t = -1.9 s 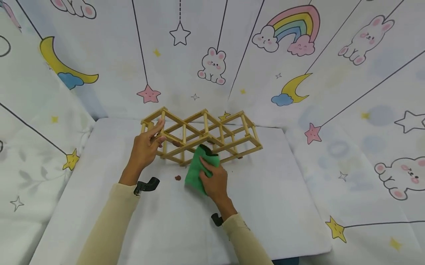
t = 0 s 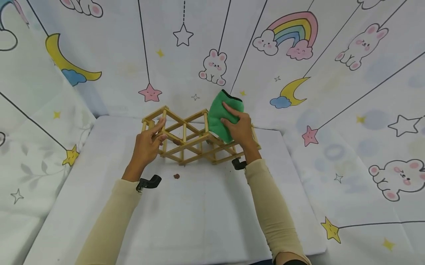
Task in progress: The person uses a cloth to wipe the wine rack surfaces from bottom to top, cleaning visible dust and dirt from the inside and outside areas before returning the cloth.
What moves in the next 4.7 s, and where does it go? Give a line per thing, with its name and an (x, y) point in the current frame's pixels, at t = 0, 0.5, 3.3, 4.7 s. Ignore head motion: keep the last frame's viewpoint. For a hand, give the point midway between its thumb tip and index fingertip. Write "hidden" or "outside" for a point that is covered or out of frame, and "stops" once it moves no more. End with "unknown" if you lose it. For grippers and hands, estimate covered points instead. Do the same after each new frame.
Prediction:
green cloth with black trim: hidden hidden (179, 166) (167, 155)

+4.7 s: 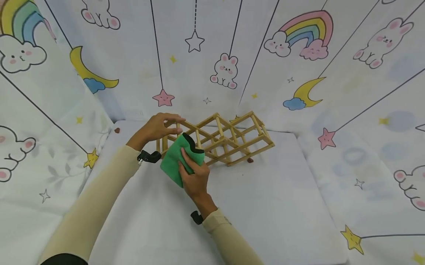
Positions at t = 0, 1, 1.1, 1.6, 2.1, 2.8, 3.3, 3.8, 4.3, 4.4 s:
green cloth with black trim: (179, 158) (175, 165) (175, 166) (189, 159) (171, 172) (185, 177) (185, 179) (186, 181) (213, 165) (207, 166)

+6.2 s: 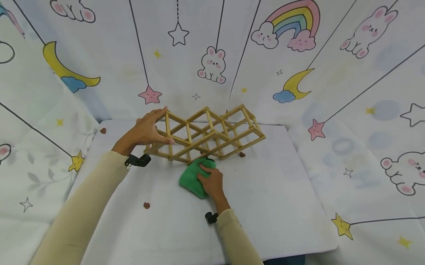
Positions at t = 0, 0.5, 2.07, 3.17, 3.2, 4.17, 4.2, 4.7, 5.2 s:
green cloth with black trim: (197, 177) (197, 176) (222, 170) (270, 105) (264, 106) (223, 124) (228, 120) (199, 120) (192, 104)
right hand: (203, 167) (201, 167) (226, 165) (273, 101) (267, 101) (226, 112) (229, 108) (196, 113) (190, 101)

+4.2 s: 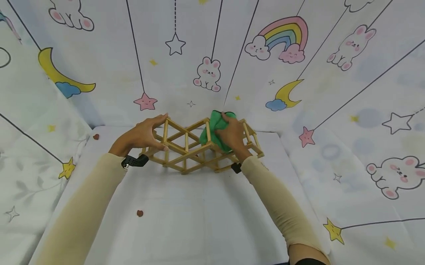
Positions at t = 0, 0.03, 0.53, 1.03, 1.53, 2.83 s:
green cloth with black trim: (218, 130) (223, 126) (195, 127) (189, 110) (186, 108) hidden
right hand: (221, 118) (224, 115) (192, 119) (186, 108) (190, 101) unknown

